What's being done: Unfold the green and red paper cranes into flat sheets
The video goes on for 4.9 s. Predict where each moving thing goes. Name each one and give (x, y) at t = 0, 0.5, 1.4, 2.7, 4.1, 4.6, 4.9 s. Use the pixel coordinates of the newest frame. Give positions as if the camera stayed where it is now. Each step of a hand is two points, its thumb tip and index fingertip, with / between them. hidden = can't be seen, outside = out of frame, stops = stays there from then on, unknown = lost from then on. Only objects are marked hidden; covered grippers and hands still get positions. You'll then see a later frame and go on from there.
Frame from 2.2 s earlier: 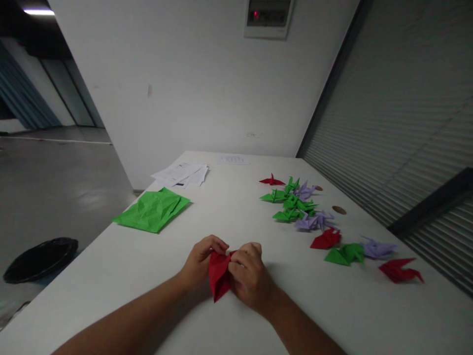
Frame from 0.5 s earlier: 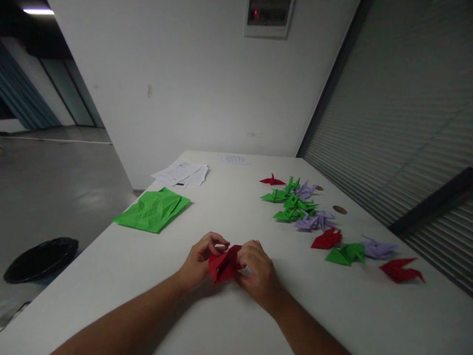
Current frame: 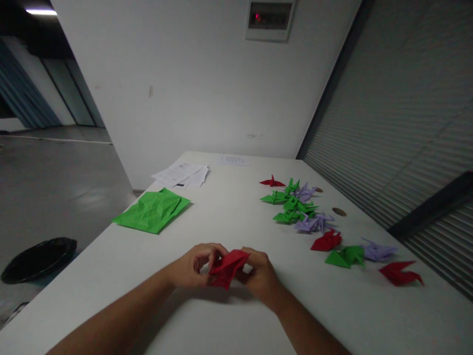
red origami paper: (228, 268) (226, 272) (227, 271) (223, 261) (213, 254) (216, 250) (217, 248)
left hand: (217, 282)/(207, 272) (210, 264)/(212, 258) (220, 279)/(223, 261) (223, 249)/(212, 248) (215, 238)/(209, 242) (208, 230)/(213, 234) (212, 235)/(210, 232)
right hand: (228, 269)/(230, 271) (223, 274)/(221, 266) (227, 273)/(221, 263) (239, 261)/(238, 237) (223, 280)/(228, 264) (230, 258)/(228, 257) (232, 259)/(228, 243)

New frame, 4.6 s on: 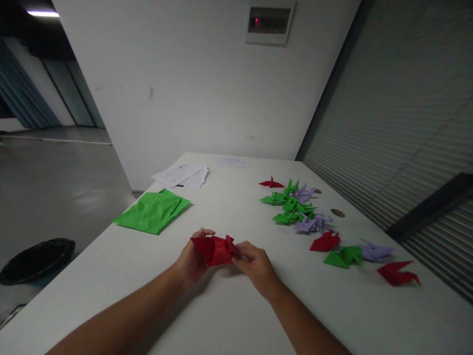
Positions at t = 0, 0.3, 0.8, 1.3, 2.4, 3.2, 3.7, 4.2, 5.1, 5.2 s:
red origami paper: (216, 250) (217, 248) (232, 258) (234, 261) (246, 264) (237, 255) (226, 256) (223, 250) (224, 255) (224, 256)
left hand: (208, 230)/(212, 234) (212, 236)/(210, 233) (217, 244)/(221, 249) (214, 253)/(225, 242) (228, 273)/(231, 242) (220, 258)/(224, 250) (212, 245)/(216, 253) (219, 250)/(213, 227) (213, 250)/(219, 246) (214, 249)/(221, 248)
right hand: (230, 258)/(228, 257) (232, 259)/(228, 244) (248, 241)/(230, 244) (243, 246)/(243, 248) (249, 239)/(255, 238) (256, 236)/(260, 234) (254, 252)/(254, 248) (236, 274)/(225, 273) unknown

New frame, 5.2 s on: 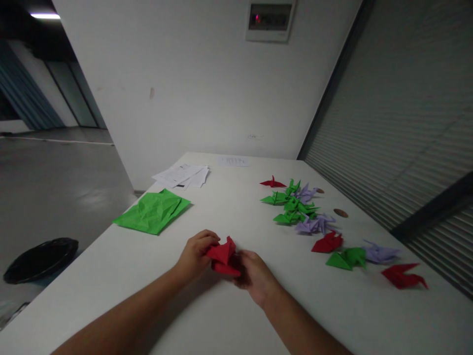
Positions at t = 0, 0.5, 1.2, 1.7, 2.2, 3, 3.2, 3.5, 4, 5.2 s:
red origami paper: (224, 257) (226, 253) (228, 252) (225, 255) (224, 267) (230, 275) (235, 255) (242, 257) (235, 246) (232, 246)
left hand: (214, 250)/(221, 249) (216, 245)/(219, 248) (212, 249)/(217, 249) (213, 249)/(214, 253) (216, 262)/(214, 263) (202, 271)/(215, 253) (207, 249)/(210, 242) (229, 265)/(238, 248) (217, 256)/(215, 260) (226, 258)/(227, 253)
right hand: (230, 253)/(230, 256) (235, 249)/(239, 257) (242, 243)/(246, 245) (244, 251)/(245, 236) (238, 262)/(235, 262) (253, 261)/(246, 257) (255, 255)/(251, 256) (253, 253)/(250, 257) (256, 249)/(253, 252) (249, 249)/(240, 247)

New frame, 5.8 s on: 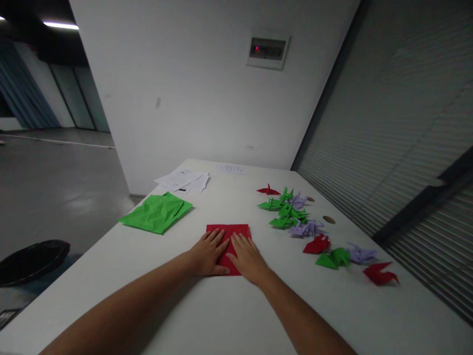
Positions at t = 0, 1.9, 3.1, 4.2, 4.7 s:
red origami paper: (228, 248) (158, 202) (157, 213) stops
left hand: (229, 274)/(230, 240) (146, 197)/(140, 194) (224, 243)/(217, 227) (223, 243)/(216, 227) unknown
right hand: (229, 253)/(232, 236) (251, 237)/(250, 230) (240, 242)/(246, 230) stops

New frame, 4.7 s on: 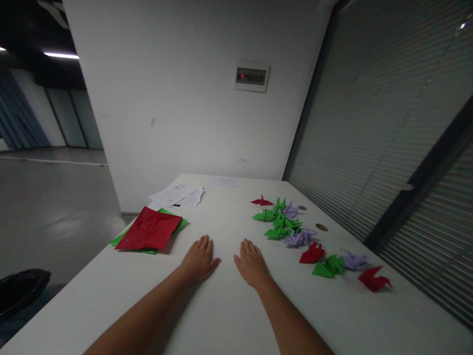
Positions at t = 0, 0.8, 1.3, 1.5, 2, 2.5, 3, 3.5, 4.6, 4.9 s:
red origami paper: (150, 230) (150, 230) (150, 230) (150, 230) (150, 228) (176, 207) (200, 217) (226, 267) (229, 281) (228, 280)
right hand: (237, 256)/(241, 243) (236, 256)/(242, 242) (243, 249)/(241, 248) (246, 248)/(243, 255) (246, 252)/(244, 256) (244, 254)/(243, 256) (253, 242)/(246, 242) (249, 257)/(252, 250) (231, 296)/(234, 261) (237, 292)/(240, 260)

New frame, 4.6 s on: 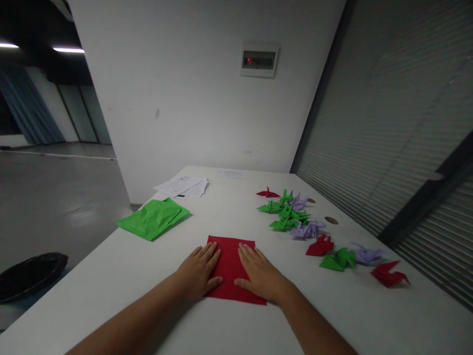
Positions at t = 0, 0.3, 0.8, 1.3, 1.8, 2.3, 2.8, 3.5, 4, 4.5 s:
left hand: (223, 280)/(222, 251) (217, 275)/(213, 248) (216, 275)/(212, 247) (214, 272)/(212, 247) (214, 273)/(212, 247) (210, 263)/(211, 244) (215, 272)/(221, 248) (211, 273)/(217, 249) (210, 271)/(218, 254) (212, 272)/(222, 262)
right hand: (233, 283)/(237, 250) (239, 279)/(243, 249) (242, 277)/(244, 248) (248, 273)/(249, 247) (250, 273)/(249, 247) (251, 268)/(251, 242) (244, 284)/(242, 250) (246, 287)/(243, 252) (246, 286)/(242, 251) (249, 259)/(249, 241)

